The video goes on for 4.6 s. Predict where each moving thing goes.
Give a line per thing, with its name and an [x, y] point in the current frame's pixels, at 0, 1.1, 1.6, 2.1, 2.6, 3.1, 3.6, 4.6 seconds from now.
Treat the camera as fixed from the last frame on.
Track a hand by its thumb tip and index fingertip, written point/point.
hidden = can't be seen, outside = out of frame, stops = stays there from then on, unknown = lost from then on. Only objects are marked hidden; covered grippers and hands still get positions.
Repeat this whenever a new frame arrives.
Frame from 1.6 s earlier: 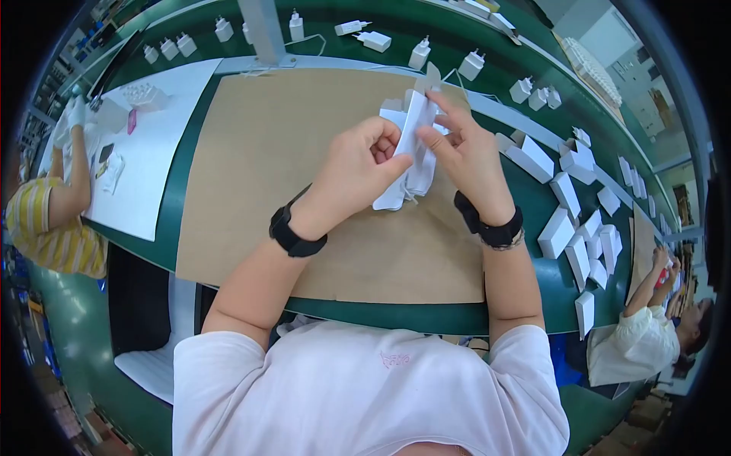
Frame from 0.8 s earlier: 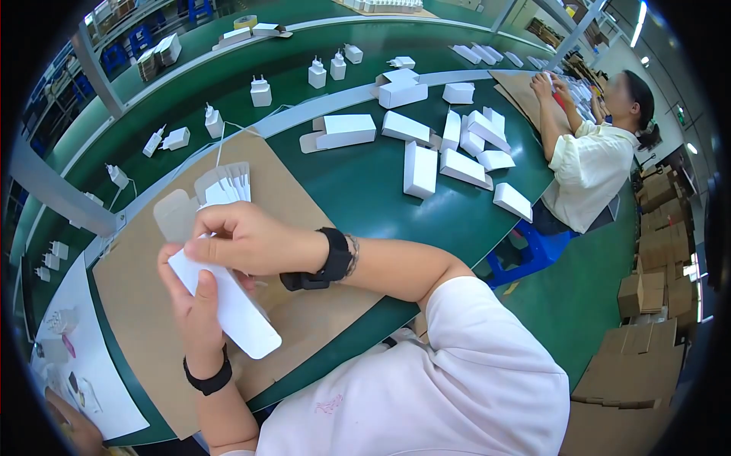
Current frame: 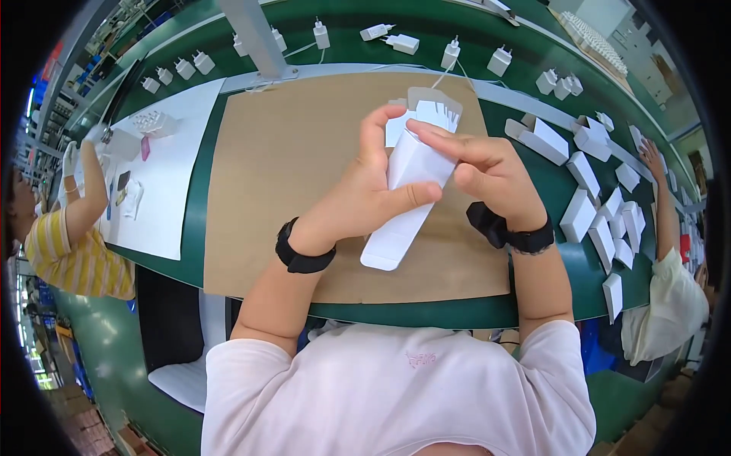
white cardboard box: hidden [400, 152] [408, 187] [414, 186] [487, 130] [611, 167] [611, 167] hidden
white cardboard box: hidden hidden hidden hidden [405, 144] [425, 136] [410, 173] [404, 197]
left hand: [441, 198]/[400, 111] [435, 187]/[416, 129] [425, 161]/[402, 119] [441, 202]/[398, 110] [411, 142]/[364, 95] [419, 161]/[400, 157] [437, 187]/[406, 155] [424, 180]/[398, 128]
right hand: [449, 170]/[422, 140] [428, 165]/[453, 154] [435, 143]/[421, 141] [453, 146]/[429, 122] [520, 123]/[515, 92] [439, 137]/[453, 80] [437, 147]/[448, 153] [451, 146]/[427, 134]

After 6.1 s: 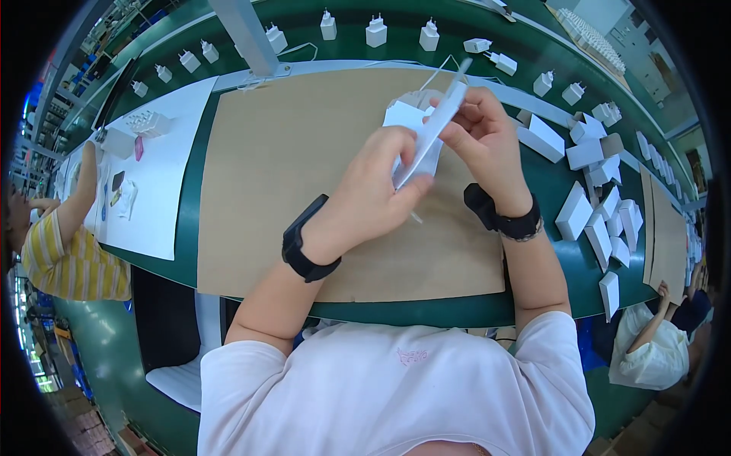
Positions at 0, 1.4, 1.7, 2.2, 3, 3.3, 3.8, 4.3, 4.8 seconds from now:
white cardboard box: [434, 129] [409, 176] [466, 164] [556, 150] stops
white cardboard box: hidden hidden [398, 136] [422, 138] [393, 182] [390, 181] [386, 176] [382, 180] hidden
left hand: [421, 175]/[411, 150] [421, 166]/[395, 108] [395, 153]/[372, 134] [426, 176]/[401, 150] [410, 152]/[400, 114] [411, 163]/[389, 112] [413, 166]/[383, 110] [408, 153]/[373, 102] [393, 141]/[374, 135]
right hand: [439, 123]/[442, 99] [450, 147]/[434, 124] [516, 96]/[520, 80] [429, 133]/[437, 123] [428, 138]/[424, 116] [434, 132]/[417, 117] [431, 133]/[408, 115] [432, 142]/[415, 125] [458, 111]/[461, 78]

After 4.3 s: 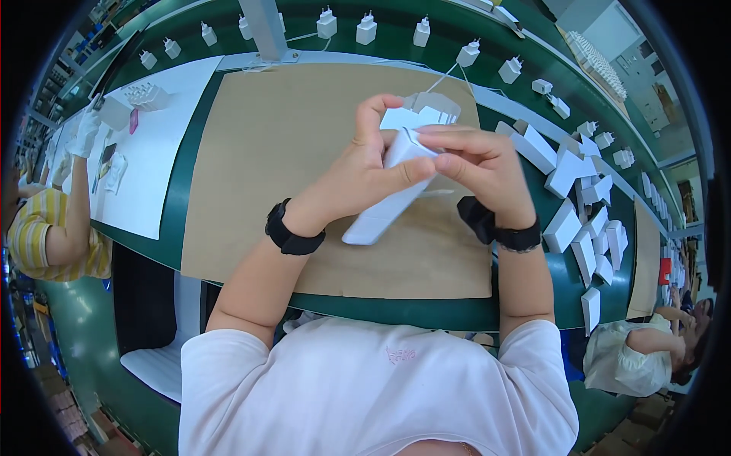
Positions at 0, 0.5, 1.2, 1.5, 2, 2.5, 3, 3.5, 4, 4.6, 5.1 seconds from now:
white cardboard box: hidden [412, 129] [408, 167] [400, 180] [399, 184] [393, 180] [505, 196] [590, 214] stops
white cardboard box: hidden hidden hidden hidden hidden hidden [408, 143] [407, 134] [420, 153] [411, 185] [410, 180]
left hand: [425, 159]/[392, 103] [405, 143]/[386, 135] [433, 163]/[424, 104] [417, 161]/[417, 120] [408, 167]/[402, 115] [402, 165]/[396, 116] [396, 145]/[375, 128] [401, 145]/[381, 128] [440, 171]/[414, 123] [432, 153]/[428, 121] [433, 169]/[414, 116]
right hand: [449, 151]/[434, 132] [472, 122]/[479, 91] [442, 132]/[441, 118] [442, 135]/[425, 132] [455, 134]/[436, 115] [437, 149]/[424, 128] [558, 114]/[563, 100] [438, 129]/[445, 100] [442, 140]/[464, 146] [449, 138]/[442, 142] [456, 136]/[436, 119]

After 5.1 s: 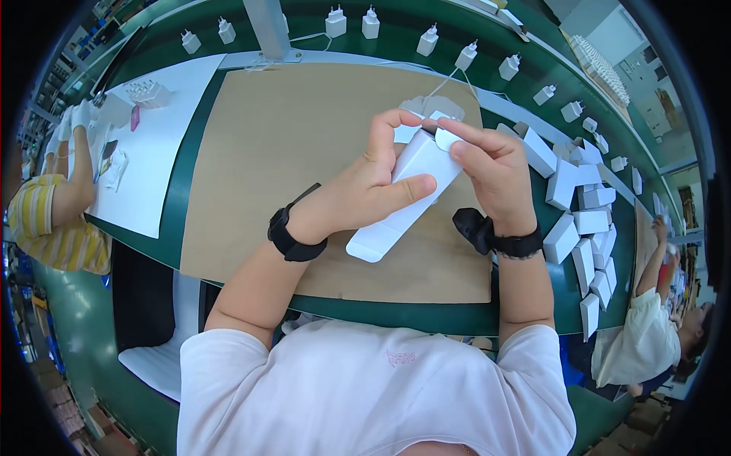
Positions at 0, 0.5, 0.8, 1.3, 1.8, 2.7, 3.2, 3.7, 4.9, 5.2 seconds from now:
white cardboard box: [409, 188] [416, 172] hidden hidden hidden hidden hidden hidden hidden hidden
white cardboard box: hidden hidden [414, 148] [415, 140] [419, 145] [397, 181] [389, 180] hidden hidden hidden
white cardboard box: hidden hidden hidden hidden hidden hidden hidden [406, 144] [384, 165] [394, 180]
left hand: [432, 178]/[414, 123] [422, 153]/[395, 106] [412, 158]/[389, 132] [415, 150]/[395, 140] [425, 170]/[408, 146] [417, 167]/[396, 110] [419, 166]/[395, 112] [394, 152]/[377, 136] [398, 134]/[385, 91] [411, 159]/[393, 102]
right hand: [456, 145]/[437, 128] [477, 145]/[472, 115] [569, 124]/[576, 107] [449, 132]/[458, 94] [424, 152]/[446, 129] [445, 144]/[432, 119] [431, 157]/[416, 133] [570, 123]/[582, 112] [429, 137]/[418, 104] [425, 136]/[418, 131]

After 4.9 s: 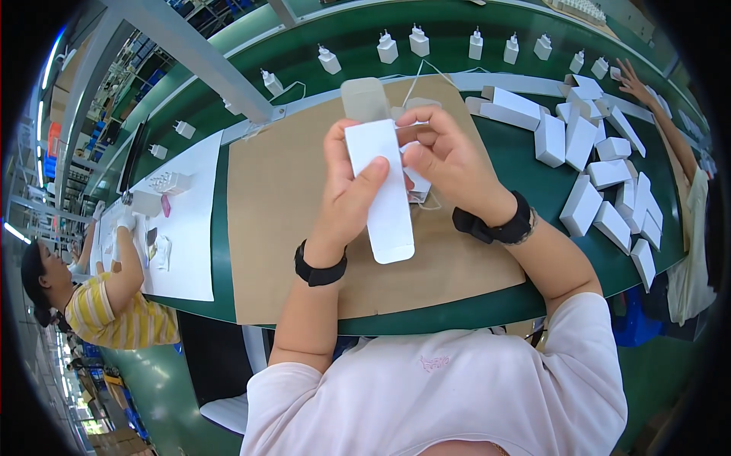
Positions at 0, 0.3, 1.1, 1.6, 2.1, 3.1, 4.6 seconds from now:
white cardboard box: [380, 185] [395, 195] [398, 193] [550, 106] [595, 136] hidden hidden
white cardboard box: hidden hidden hidden [403, 158] [403, 158] [403, 158] [346, 164]
white cardboard box: [511, 109] [511, 109] [511, 109] [511, 109] [532, 99] [597, 120] hidden
left hand: [380, 155]/[361, 121] [403, 172]/[373, 127] [418, 184]/[374, 127] [394, 171]/[361, 138] [393, 174]/[368, 146] [367, 147]/[346, 123] [357, 180]/[330, 147]
right hand: [408, 147]/[393, 121] [407, 147]/[401, 144] [426, 150]/[401, 136] [548, 137]/[534, 114] [541, 133]/[534, 109] [643, 276]/[657, 268] [355, 166]/[356, 149]

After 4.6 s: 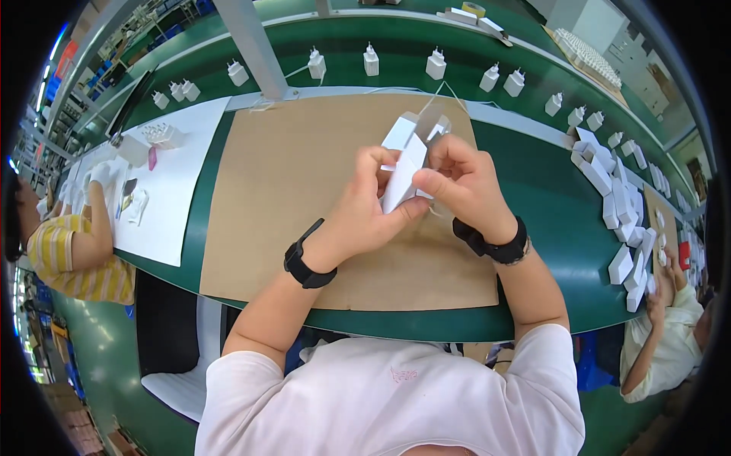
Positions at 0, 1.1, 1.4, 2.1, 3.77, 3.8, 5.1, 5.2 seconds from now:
white cardboard box: [404, 173] [389, 207] [388, 206] [601, 194] stops
white cardboard box: hidden [394, 138] [394, 138] [425, 142] [386, 193] [385, 191] [576, 171] [576, 171]
white cardboard box: hidden hidden hidden hidden hidden hidden [390, 138] [404, 141]
left hand: [419, 197]/[399, 151] [403, 208]/[375, 151] [409, 195]/[383, 149] [416, 156]/[401, 143] [407, 159]/[391, 138] [406, 160]/[388, 136] [383, 157]/[368, 150] [394, 162]/[379, 158]
right hand: [419, 181]/[424, 163] [415, 163]/[399, 150] [416, 183]/[403, 162] [453, 154]/[459, 115] [414, 151]/[410, 145] [415, 150]/[412, 143] [459, 125]/[466, 95] [425, 134]/[435, 95]

